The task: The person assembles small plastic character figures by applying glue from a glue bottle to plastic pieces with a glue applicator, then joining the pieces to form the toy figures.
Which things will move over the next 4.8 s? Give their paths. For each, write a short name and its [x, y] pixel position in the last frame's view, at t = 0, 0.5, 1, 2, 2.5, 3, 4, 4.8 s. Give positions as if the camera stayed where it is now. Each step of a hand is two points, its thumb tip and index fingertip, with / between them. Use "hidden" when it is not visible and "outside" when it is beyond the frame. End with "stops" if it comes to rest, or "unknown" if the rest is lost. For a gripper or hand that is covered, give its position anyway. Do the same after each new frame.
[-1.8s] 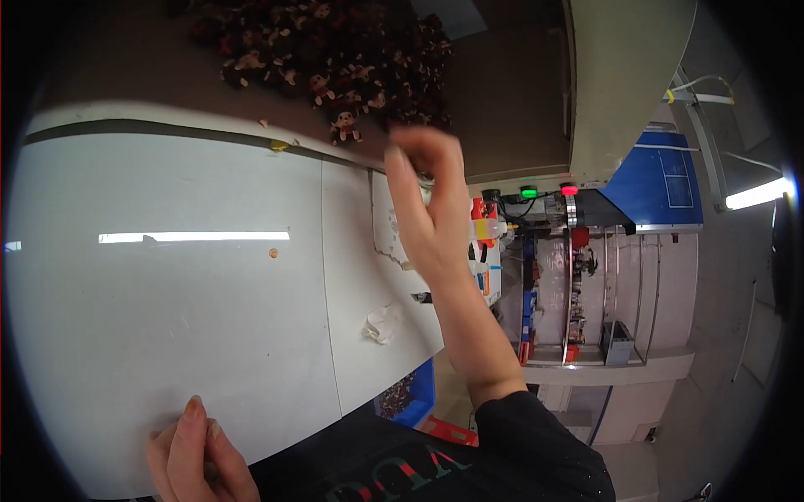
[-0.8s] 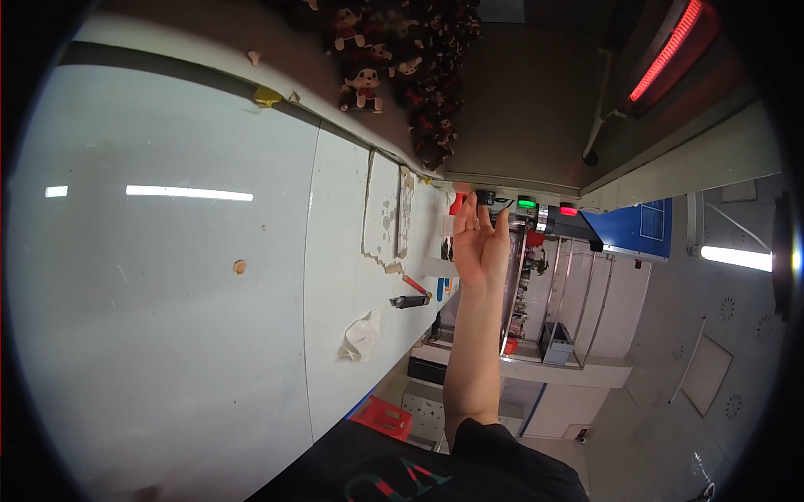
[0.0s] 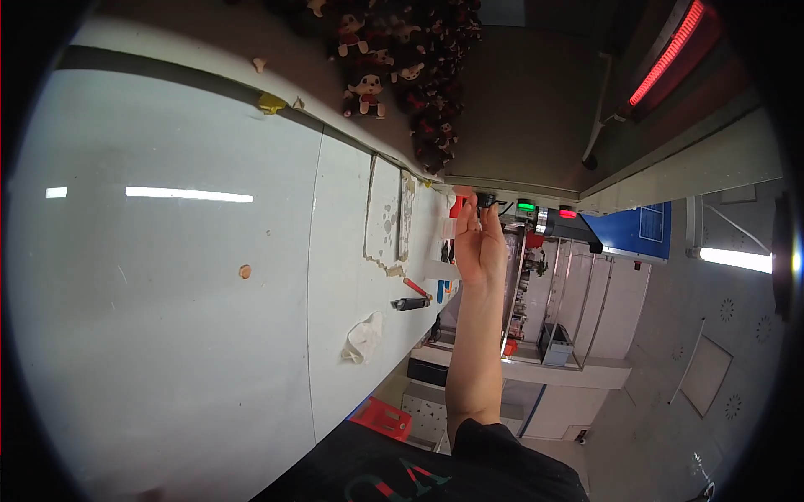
small brown toy figure with red bow: hidden hidden hidden hidden [420, 420] [404, 399] [393, 403] [399, 402]
black control knob: [486, 200] [485, 199] [484, 199] [472, 189] stops
left hand: outside/[185, 501] outside outside/[170, 498] outside [407, 444]/[408, 407] [408, 410]/[407, 374] [398, 418]/[398, 374] [392, 421]/[405, 372]
right hand: [497, 207]/[481, 195] [496, 206]/[481, 193] [496, 206]/[480, 194] outside [413, 427]/[445, 413] [388, 412]/[414, 398] [379, 408]/[409, 403] [407, 388]/[417, 377]

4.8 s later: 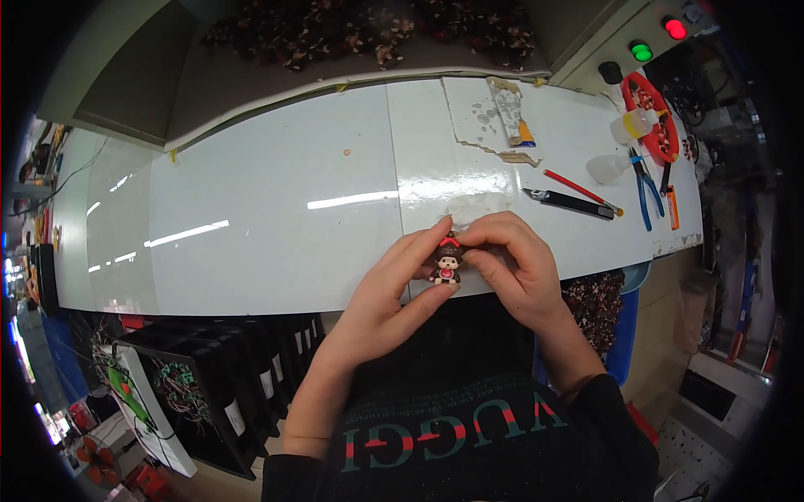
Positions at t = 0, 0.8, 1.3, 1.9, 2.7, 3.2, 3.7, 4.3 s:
small brown toy figure with red bow: [447, 261] [462, 268] [439, 258] [420, 255] [420, 253] [420, 253] [424, 254] [429, 254]
clear glue bottle with blue needle tip: [607, 168] [607, 168] [607, 168] [604, 216] [513, 272] [511, 272] [515, 274] [517, 277]
left hand: [448, 291]/[445, 219] [459, 297]/[474, 228] [423, 259]/[433, 210] [397, 252]/[417, 212] [406, 259]/[422, 221] [412, 261]/[424, 220] [413, 260]/[429, 220] [419, 258]/[434, 218]
right hand: [474, 256]/[469, 233] [480, 247]/[481, 238] [649, 181]/[665, 167] [583, 221]/[596, 191] [487, 299]/[512, 265] [487, 296]/[512, 265] [490, 296]/[516, 266] [496, 297]/[523, 269]

